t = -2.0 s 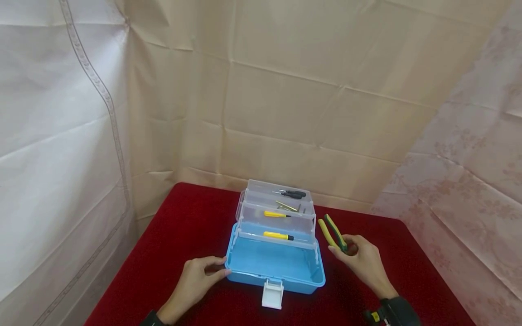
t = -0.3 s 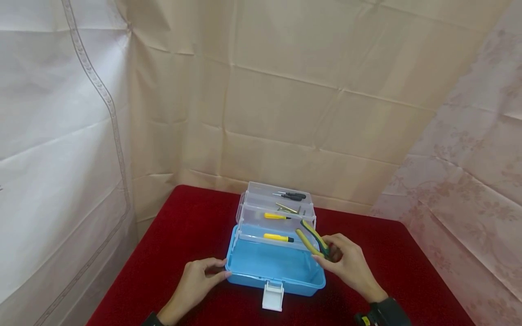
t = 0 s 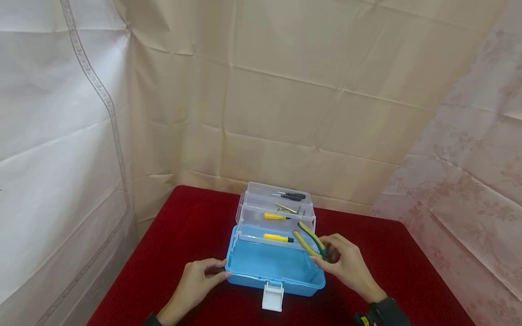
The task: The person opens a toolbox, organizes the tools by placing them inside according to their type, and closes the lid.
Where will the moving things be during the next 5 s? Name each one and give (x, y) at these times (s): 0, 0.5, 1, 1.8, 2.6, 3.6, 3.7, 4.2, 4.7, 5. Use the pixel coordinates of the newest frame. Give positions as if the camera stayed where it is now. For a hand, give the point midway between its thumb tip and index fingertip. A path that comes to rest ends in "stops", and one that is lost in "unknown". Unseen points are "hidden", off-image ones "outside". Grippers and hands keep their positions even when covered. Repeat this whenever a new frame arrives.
yellow and green pliers: (313, 244) (308, 246) (300, 248) (286, 258) (280, 263) (276, 262) (275, 263) (274, 267) stops
right hand: (315, 249) (308, 252) (301, 253) (287, 262) (280, 267) (276, 265) (276, 266) (277, 269) stops

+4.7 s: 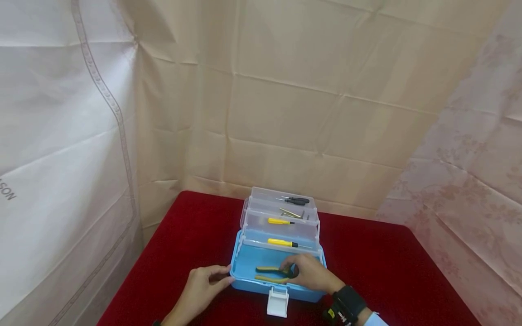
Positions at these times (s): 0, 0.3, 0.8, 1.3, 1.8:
right hand: (281, 276) (283, 274) (298, 264) (331, 228) (316, 221)

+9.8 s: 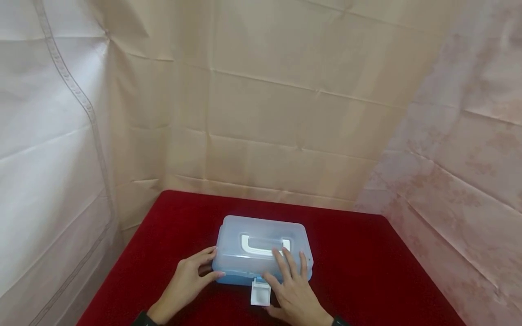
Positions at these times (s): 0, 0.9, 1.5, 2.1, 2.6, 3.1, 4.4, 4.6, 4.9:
blue toolbox with clear lid: (263, 253) (262, 253) (263, 252) (263, 250) (263, 252) (263, 252) (264, 251) (270, 248) (288, 238)
left hand: (222, 261) (221, 260) (221, 260) (222, 259) (221, 261) (222, 261) (228, 258) (234, 256) (255, 246)
right hand: (263, 291) (263, 282) (265, 280) (265, 279) (287, 263) (301, 254) (298, 256) (303, 253) (319, 244)

